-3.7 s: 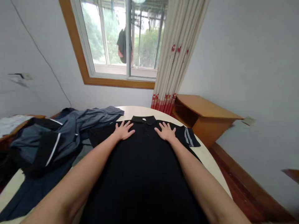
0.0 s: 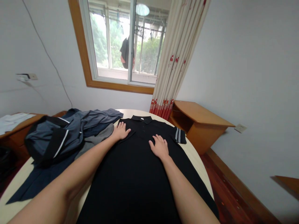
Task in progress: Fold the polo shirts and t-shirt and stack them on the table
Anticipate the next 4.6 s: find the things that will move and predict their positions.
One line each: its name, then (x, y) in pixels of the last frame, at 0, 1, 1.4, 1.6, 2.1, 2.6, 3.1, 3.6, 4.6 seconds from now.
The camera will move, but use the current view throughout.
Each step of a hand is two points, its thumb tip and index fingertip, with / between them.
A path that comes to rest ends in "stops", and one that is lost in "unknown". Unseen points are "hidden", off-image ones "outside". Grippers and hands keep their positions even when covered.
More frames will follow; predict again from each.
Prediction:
left hand: (130, 128)/(125, 123) (130, 140)/(127, 133) (130, 140)/(128, 133) unknown
right hand: (150, 141)/(153, 137) (177, 136)/(179, 139) (178, 130)/(178, 132) (166, 131)/(166, 132) (160, 138)/(161, 135) (171, 135)/(167, 133) (161, 136)/(161, 136) (159, 133)/(159, 132) (154, 130)/(159, 126)

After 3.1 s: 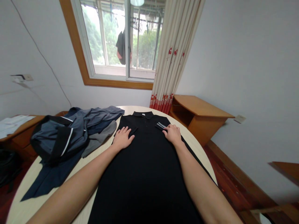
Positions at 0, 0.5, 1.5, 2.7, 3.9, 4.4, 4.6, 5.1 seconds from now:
black polo shirt with striped sleeve: (144, 163) (144, 163) (146, 158) (146, 158) (158, 159) (152, 152) stops
left hand: (133, 136)/(131, 129) (133, 135)/(131, 129) (133, 134)/(128, 127) (123, 155)/(120, 143) (143, 199)/(150, 179) (122, 128)/(120, 132) (123, 127)/(119, 127) (140, 123)/(138, 120)
right hand: (163, 130)/(163, 130) (162, 127)/(162, 127) (156, 124)/(161, 121) (173, 142)/(177, 138) (149, 148)/(147, 148) (130, 167)/(128, 159) (129, 174)/(125, 162) (138, 166)/(130, 164)

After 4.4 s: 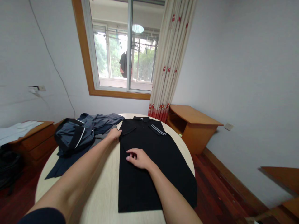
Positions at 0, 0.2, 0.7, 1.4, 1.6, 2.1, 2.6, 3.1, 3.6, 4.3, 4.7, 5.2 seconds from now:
black polo shirt with striped sleeve: (147, 153) (146, 154) (148, 154) (148, 153) (148, 152) (146, 150) (146, 153) (148, 145) stops
left hand: (122, 130)/(120, 134) (122, 130)/(119, 130) (137, 127)/(136, 125) (136, 141)/(136, 135) (133, 154)/(134, 147) (128, 172)/(131, 163) (120, 218)/(123, 206) (137, 191)/(144, 168) (141, 183)/(147, 173) (144, 185)/(151, 178) (142, 182)/(148, 175) (132, 181)/(136, 159)
right hand: (127, 158)/(125, 153) (126, 164)/(123, 155) (133, 158)/(127, 156) (132, 166)/(127, 163) (129, 175)/(124, 170) (132, 181)/(129, 173) (139, 194)/(138, 189) (130, 139)/(133, 134) (126, 128)/(131, 125) (126, 122)/(130, 120) (127, 129)/(131, 125) (124, 126)/(129, 122)

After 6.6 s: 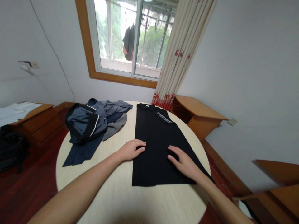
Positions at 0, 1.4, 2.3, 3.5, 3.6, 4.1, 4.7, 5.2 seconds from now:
black polo shirt with striped sleeve: (156, 138) (156, 141) (153, 152) (150, 147) (149, 147) (150, 145) (150, 146) (151, 138)
left hand: (145, 149)/(148, 146) (145, 148)/(145, 150) (134, 179)/(135, 169) (173, 207)/(176, 188) (173, 208)/(175, 189) (165, 191)/(170, 188) (160, 180)/(170, 184) (146, 146)/(147, 144)
right hand: (168, 156)/(166, 149) (177, 174)/(172, 169) (173, 168)/(169, 164) (162, 117)/(160, 119) (161, 117)/(159, 119) (156, 119)/(154, 120) (156, 123)/(157, 120) unknown

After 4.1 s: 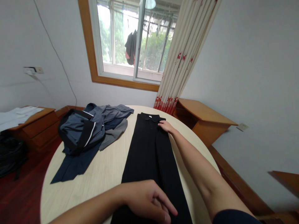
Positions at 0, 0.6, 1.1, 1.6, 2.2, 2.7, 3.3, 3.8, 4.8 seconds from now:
black polo shirt with striped sleeve: (152, 157) (152, 158) (153, 149) stops
left hand: outside/(178, 217) (165, 215)/(178, 216) (148, 159)/(149, 156) (141, 160)/(141, 148) (151, 177)/(155, 162) (166, 196)/(164, 197) (163, 198)/(169, 182) (167, 203)/(174, 186) (160, 182)/(168, 171)

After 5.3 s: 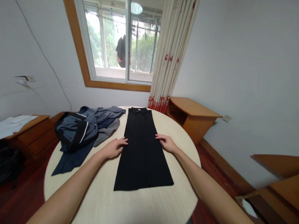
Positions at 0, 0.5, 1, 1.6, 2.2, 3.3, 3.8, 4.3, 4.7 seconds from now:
black polo shirt with striped sleeve: (142, 143) (143, 148) (142, 152) (138, 146) (139, 165) (140, 162) (139, 149) (139, 143) (139, 143)
left hand: (122, 149)/(129, 145) (122, 162)/(134, 164) (128, 143)/(127, 144) (124, 148)/(119, 145) (121, 139)/(118, 135) (121, 142)/(117, 137) (123, 139)/(122, 131) (126, 147)/(121, 144) (122, 163)/(120, 158)
right hand: (160, 141)/(154, 139) (164, 166)/(162, 166) (164, 142)/(165, 145) (154, 145)/(157, 144) (150, 135)/(152, 134) (150, 136)/(151, 132) (152, 136)/(153, 135) (151, 142)/(157, 142) (158, 157)/(160, 151)

